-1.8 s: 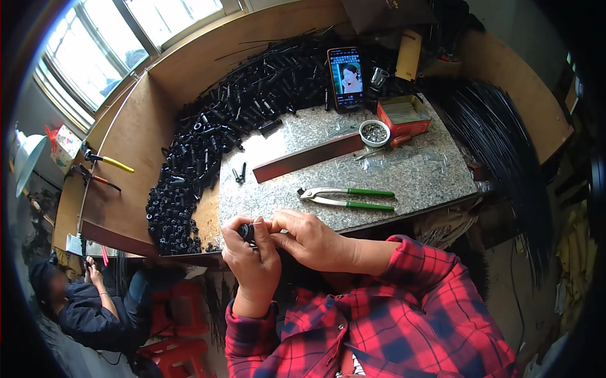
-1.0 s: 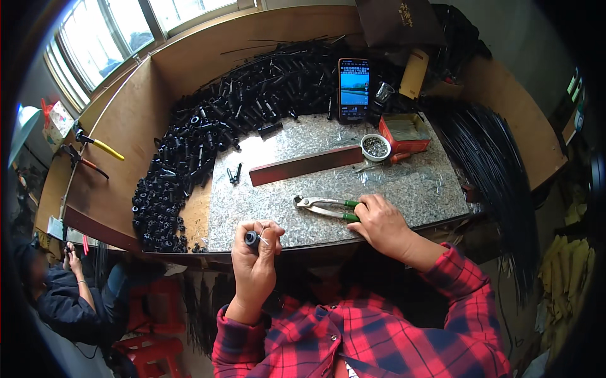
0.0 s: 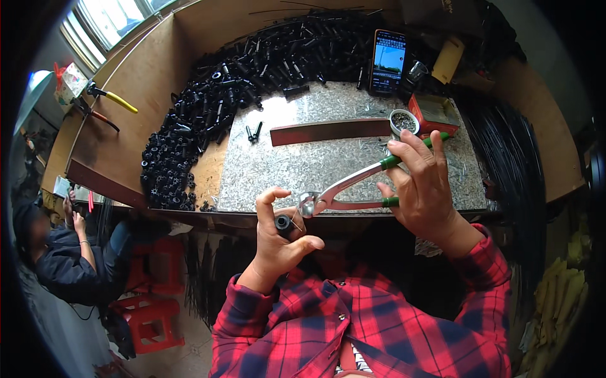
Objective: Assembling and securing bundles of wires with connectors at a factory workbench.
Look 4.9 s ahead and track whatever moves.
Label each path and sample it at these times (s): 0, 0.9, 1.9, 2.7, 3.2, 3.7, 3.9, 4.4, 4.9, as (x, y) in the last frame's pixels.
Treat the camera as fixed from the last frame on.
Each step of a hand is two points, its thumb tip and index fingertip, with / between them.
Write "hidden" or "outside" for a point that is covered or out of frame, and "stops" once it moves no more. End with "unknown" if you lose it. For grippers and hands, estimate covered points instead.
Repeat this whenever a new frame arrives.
green-handled pincers: (365, 186) (355, 225) (352, 232) (351, 237) (346, 238) (345, 224) (399, 174) (397, 112) (386, 116)
black rib bundle with round connector: (283, 223) (284, 227) (280, 229) (295, 231) (292, 230) (287, 225) (282, 223) (283, 234) (280, 234)
left hand: (325, 239)/(287, 194) (324, 247)/(304, 210) (313, 259)/(301, 221) (326, 263)/(315, 218) (323, 260)/(314, 218) (324, 241)/(305, 207) (319, 236)/(295, 199) (322, 253)/(293, 204) (319, 252)/(289, 204)
right hand: (388, 182)/(394, 170) (372, 237)/(387, 222) (374, 246)/(374, 230) (389, 248)/(360, 228) (368, 254)/(361, 240) (362, 241)/(367, 226) (391, 189)/(398, 181) (408, 124)/(410, 123) (401, 126)/(402, 125)

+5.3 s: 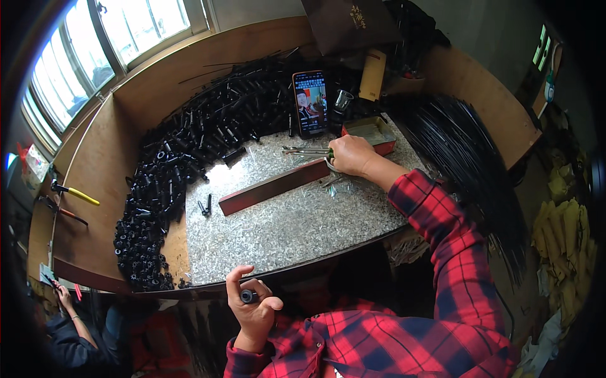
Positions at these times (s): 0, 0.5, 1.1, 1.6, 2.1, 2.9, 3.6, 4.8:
green-handled pincers: (321, 152) (297, 229) (306, 266) (294, 238) (286, 245) (271, 284) (267, 288) (269, 278)
black rib bundle with round connector: (248, 296) (251, 295) (265, 293) (262, 305) (259, 304) (247, 301) (246, 303) (219, 303)
left hand: (283, 301)/(248, 267) (290, 300)/(245, 264) (307, 305)/(257, 260) (300, 314)/(265, 271) (296, 309)/(261, 269) (271, 313)/(239, 268) (264, 314)/(235, 269) (250, 313)/(218, 271)
right hand: (337, 158)/(339, 155) (288, 254)/(289, 252) (281, 290)/(278, 287) (276, 267)/(275, 266) (272, 273)/(275, 269) (262, 297)/(261, 293) (259, 299)/(260, 295) (286, 297)/(266, 266)

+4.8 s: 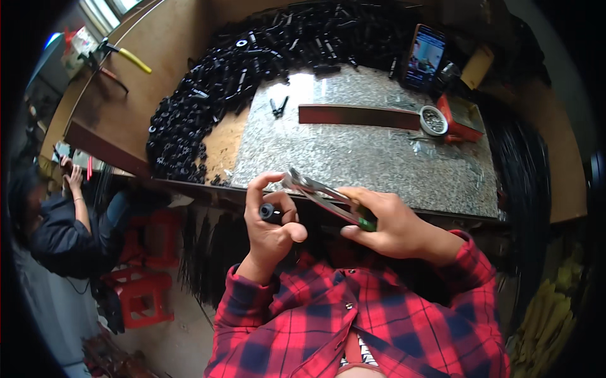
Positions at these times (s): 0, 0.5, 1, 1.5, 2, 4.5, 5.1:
green-handled pincers: (336, 203) (354, 223) (370, 220) (368, 216) (363, 220) (402, 156) (398, 154)
black rib bundle with round connector: (268, 212) (286, 212) (298, 215) (295, 209) (287, 204) (168, 243) (169, 253)
left hand: (308, 236)/(278, 175) (341, 229)/(299, 180) (349, 228)/(311, 181) (342, 216)/(309, 180) (337, 224)/(298, 172) (179, 229)/(179, 223) (174, 240)/(174, 237)
right hand: (346, 231)/(340, 189) (373, 235)/(357, 196) (394, 220)/(368, 186) (392, 218)/(366, 185) (384, 220)/(363, 183) (399, 182)/(395, 153) (388, 185)/(387, 153)

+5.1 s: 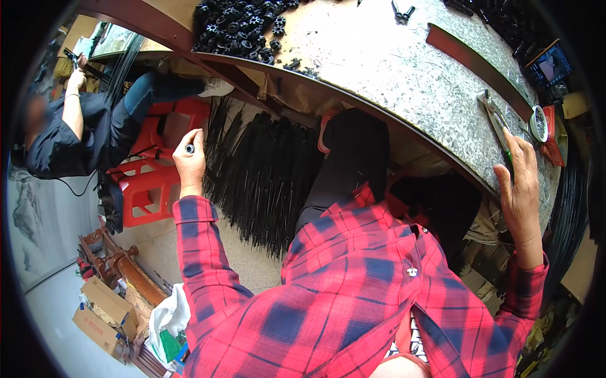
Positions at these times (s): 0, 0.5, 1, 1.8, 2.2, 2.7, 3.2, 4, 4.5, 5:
green-handled pincers: (501, 132) (502, 130) (502, 130) (492, 134) (492, 134) (492, 134) (492, 134) (543, 203) hidden hidden
black rib bundle with round connector: (190, 149) (205, 145) (222, 129) hidden hidden hidden hidden hidden hidden hidden
bunch of thin black hinged ribs: hidden hidden hidden hidden hidden hidden hidden (582, 253) hidden (581, 146)
left hand: (200, 133)/(201, 129) (219, 136)/(215, 136) (232, 141)/(214, 128) (367, 155)/(381, 139) (386, 187)/(406, 180) (392, 208)/(408, 198) (487, 143)/(504, 128) (511, 188)/(520, 170) (533, 200)/(549, 175) unknown
right hand: (499, 163)/(510, 131) (499, 162)/(507, 129) (496, 170)/(510, 135) (518, 203)/(524, 200) (560, 236)/(563, 239) (561, 227)/(560, 226) (563, 223)/(561, 222) (584, 246)/(579, 257) unknown

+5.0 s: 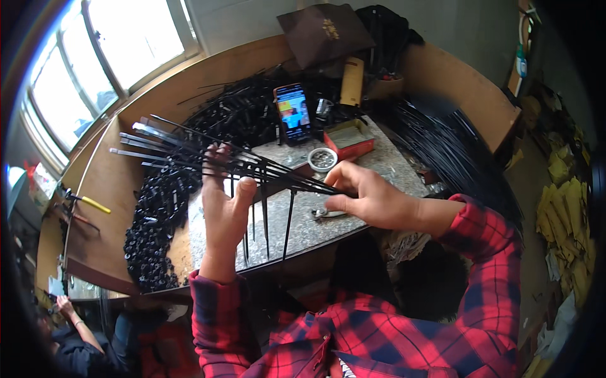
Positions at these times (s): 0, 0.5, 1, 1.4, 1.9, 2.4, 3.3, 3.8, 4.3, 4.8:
bunch of thin black hinged ribs: (279, 176) (236, 182) (231, 179) (234, 186) (238, 194) (236, 194) (223, 224) (227, 222) (244, 208) (238, 172)
left hand: (251, 178)/(216, 146) (259, 214)/(197, 163) (220, 205)/(188, 174) (171, 212)/(192, 175) (182, 204)/(208, 172) (235, 213)/(169, 182) (189, 191)/(181, 181) (202, 188)/(200, 175) (216, 180)/(215, 160) (214, 143)/(220, 128)
right hand: (327, 199)/(330, 190) (258, 203)/(267, 207) (254, 188)/(263, 188) (254, 202)/(261, 200) (256, 193)/(262, 204) (250, 191)/(256, 197) (271, 262)/(262, 248) (286, 263)/(276, 258) (308, 251)/(288, 237) (302, 236)/(302, 242)

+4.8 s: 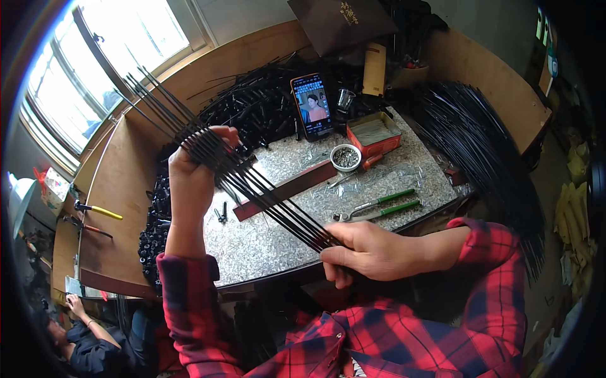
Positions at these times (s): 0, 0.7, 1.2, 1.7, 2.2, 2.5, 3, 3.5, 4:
bunch of thin black hinged ribs: (251, 184) (287, 224) (294, 234) (295, 234) (296, 231) stops
left hand: (223, 149)/(228, 131) (323, 278)/(314, 239) (318, 270)/(308, 235) (319, 269)/(306, 233) (323, 267)/(313, 233) (324, 269)/(311, 235) (320, 263)/(307, 228) (308, 263)/(305, 227) (297, 255)/(306, 228)
right hand: (324, 255)/(324, 260) (330, 269)/(323, 260) (339, 273)/(339, 266) (324, 273)/(320, 266) (309, 209)/(313, 198) (290, 201)/(294, 192) (299, 182)/(307, 174) (379, 133)/(376, 128) (386, 129)/(385, 126)

